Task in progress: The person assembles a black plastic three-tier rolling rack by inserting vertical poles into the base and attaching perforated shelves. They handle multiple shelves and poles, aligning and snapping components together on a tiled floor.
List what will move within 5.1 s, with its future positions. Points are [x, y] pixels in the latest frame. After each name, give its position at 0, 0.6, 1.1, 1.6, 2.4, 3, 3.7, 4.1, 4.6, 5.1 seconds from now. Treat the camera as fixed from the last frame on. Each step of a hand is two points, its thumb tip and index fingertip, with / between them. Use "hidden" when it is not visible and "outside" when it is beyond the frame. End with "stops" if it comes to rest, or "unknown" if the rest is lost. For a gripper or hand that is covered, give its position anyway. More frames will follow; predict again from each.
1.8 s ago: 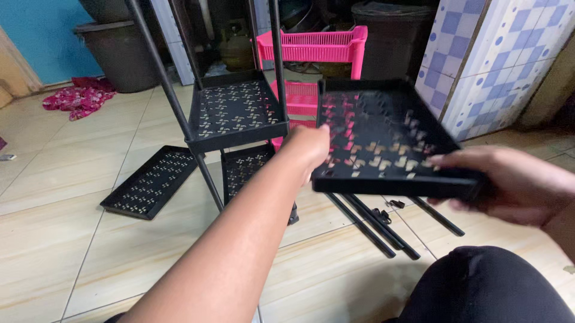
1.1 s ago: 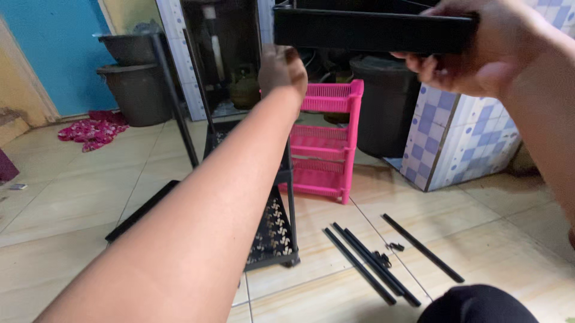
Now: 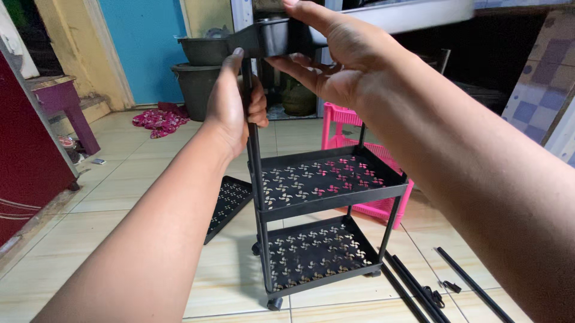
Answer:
black perforated shelf tray: [350, 22] [360, 21] [348, 38] [345, 44] [337, 51] [331, 49] [316, 50] [306, 47] stops
left hand: [236, 49]/[246, 98] [212, 48]/[260, 94] [219, 42]/[259, 95] [232, 30]/[253, 92] [232, 41]/[248, 76] [341, 32]/[337, 14] [349, 51]/[341, 42] [401, 40]/[397, 48] [398, 38]/[393, 39] [395, 39]/[390, 38]
right hand: [290, 7]/[296, 28] [280, 7]/[280, 25] [277, 22]/[279, 40] [279, 27]/[280, 47] [363, 21]/[337, 56] [398, 36]/[378, 61] [424, 55]/[388, 94] [419, 64]/[391, 78] [412, 63]/[382, 88] [410, 64]/[384, 92]

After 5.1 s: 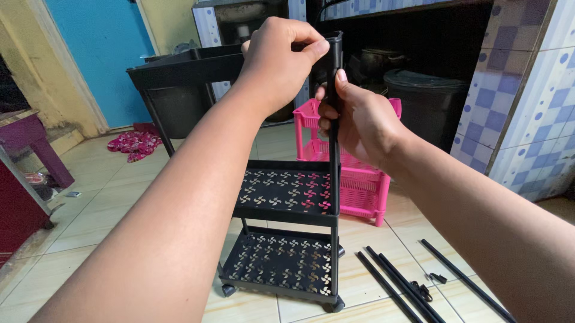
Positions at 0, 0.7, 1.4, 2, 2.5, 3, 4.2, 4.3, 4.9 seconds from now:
black perforated shelf tray: [235, 63] [235, 64] [253, 61] [255, 59] [257, 58] [225, 63] [213, 66] [213, 67] [234, 61]
black rolling rack frame: [283, 191] [279, 192] [275, 190] [278, 185] [276, 184] [273, 189] [263, 187] [263, 187] [249, 186]
left hand: [323, 45]/[320, 45] [322, 49]/[320, 45] [131, 71]/[171, 110] [143, 62]/[159, 94] [236, 43]/[214, 27] [306, 46]/[307, 45] [291, 75]/[287, 63] [300, 84]/[282, 60] [250, 96]/[233, 80]
right hand: [341, 69]/[320, 99] [343, 69]/[325, 97] [368, 47]/[348, 96] [375, 43]/[360, 89] [352, 74]/[340, 88] [321, 79]/[306, 93] [292, 46]/[291, 88] [294, 42]/[282, 86] [328, 83]/[319, 90]

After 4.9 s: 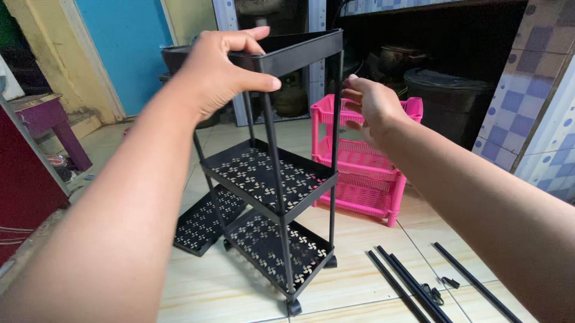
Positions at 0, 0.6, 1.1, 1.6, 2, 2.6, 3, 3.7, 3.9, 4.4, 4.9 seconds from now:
black perforated shelf tray: [261, 50] [257, 53] [233, 58] [234, 57] [236, 62] [226, 64] [249, 58] [287, 57] [266, 60] [266, 63] [291, 59]
black rolling rack frame: [268, 179] [270, 182] [269, 185] [270, 185] [269, 185] [265, 186] [265, 184] [282, 186] [289, 188] [298, 190] [290, 188]
left hand: [273, 88]/[257, 70] [261, 80]/[260, 43] [298, 38]/[287, 51] [300, 45]/[292, 50] [297, 52]/[291, 56] [301, 85]/[289, 64] [240, 90]/[227, 78] [210, 57]/[212, 32] [309, 57]/[320, 30] [334, 73]/[350, 41] [184, 24]/[162, 24]
right hand: [353, 78]/[343, 84] [325, 74]/[300, 88] [316, 69]/[295, 94] [330, 46]/[294, 94] [311, 38]/[320, 96] [331, 58]/[301, 96] [363, 80]/[356, 96] [403, 39]/[371, 99] [397, 33]/[376, 95] [383, 40]/[383, 90] [413, 38]/[377, 97]

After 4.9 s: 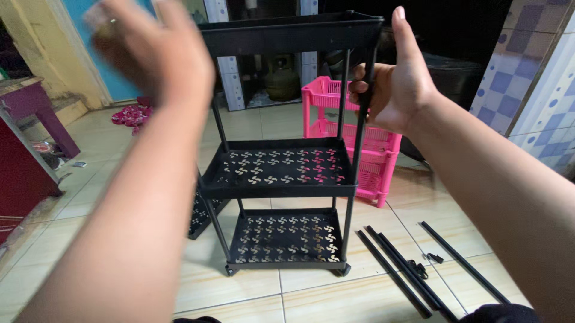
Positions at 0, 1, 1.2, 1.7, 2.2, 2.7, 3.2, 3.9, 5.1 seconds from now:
black perforated shelf tray: [279, 36] [273, 37] [274, 35] [276, 34] [256, 40] [271, 39] [332, 142] [310, 214] [307, 211]
black rolling rack frame: [280, 170] [288, 174] [288, 171] [290, 170] [277, 170] [258, 151] [267, 160] [279, 143] [278, 158]
black pole: [394, 274] [394, 274] [394, 274] [394, 274] [394, 274] [394, 274] [394, 274] [394, 274] [381, 228]
left hand: outside [151, 26]/[166, 68] [155, 28]/[170, 71] [162, 27]/[190, 54] [128, 36]/[149, 56] outside [256, 48]/[257, 53] [280, 171]/[280, 167] [279, 171]/[264, 160]
right hand: [404, 12]/[368, 76] [392, 10]/[397, 62] [396, 9]/[401, 62] [393, 9]/[367, 47] [376, 20]/[347, 54] [387, 86]/[353, 104] [345, 256]/[338, 252] [379, 274]/[377, 277] [383, 293]/[390, 295]

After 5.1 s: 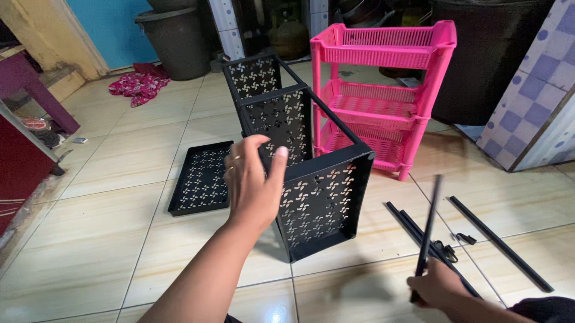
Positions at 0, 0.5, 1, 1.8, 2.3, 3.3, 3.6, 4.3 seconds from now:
black perforated shelf tray: [322, 205] [318, 208] [319, 213] [317, 212] [322, 214] [355, 228] [357, 228] [350, 228]
black rolling rack frame: [283, 135] [278, 140] [279, 139] [278, 138] [279, 141] [289, 145] stops
black pole: [427, 235] [323, 256] [333, 269] [456, 267] [438, 291] outside stops
left hand: [285, 152]/[265, 138] [251, 174]/[261, 174] [269, 170]/[272, 178] [279, 182]/[284, 183] [286, 185]/[289, 187] [289, 171]/[305, 176] [288, 169]/[304, 175] [283, 173]/[299, 179]
right hand: [409, 284]/[417, 286] [351, 310]/[347, 282] [353, 318]/[352, 294] [430, 281]/[438, 286] [422, 206]/[426, 217] [305, 204]/[301, 187] [304, 204]/[295, 186] [378, 145]/[365, 159]

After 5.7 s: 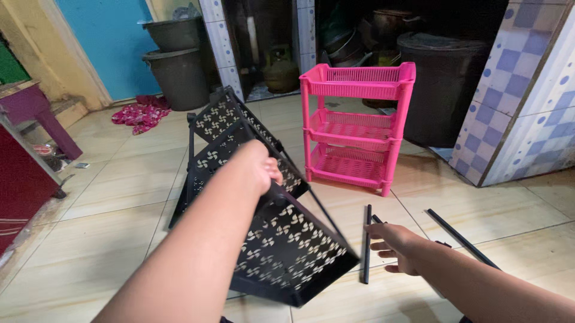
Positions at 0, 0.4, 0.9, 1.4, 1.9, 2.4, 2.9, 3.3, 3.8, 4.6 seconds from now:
black perforated shelf tray: [292, 251] [282, 252] [314, 227] [336, 192] [339, 250] [316, 277] [313, 264] [313, 259] [313, 259] [310, 263]
black rolling rack frame: [247, 166] [263, 177] [265, 168] [272, 142] [278, 177] [282, 171] [273, 178] stops
left hand: [263, 152]/[264, 155] [220, 161]/[240, 169] [212, 194]/[238, 197] [223, 211]/[249, 215] [256, 221]/[255, 231] [271, 175]/[293, 179] [254, 189]/[263, 192] [254, 180]/[260, 188] [257, 181]/[261, 183] [251, 193]/[268, 206]
right hand: [368, 226]/[369, 236] [361, 195]/[350, 210] [362, 128]/[361, 135] [344, 81]/[338, 83] [313, 147]/[306, 139] [279, 198]/[287, 191] [305, 172]/[315, 158] [345, 183]/[332, 195] [346, 181]/[349, 194] [338, 233]/[330, 213]

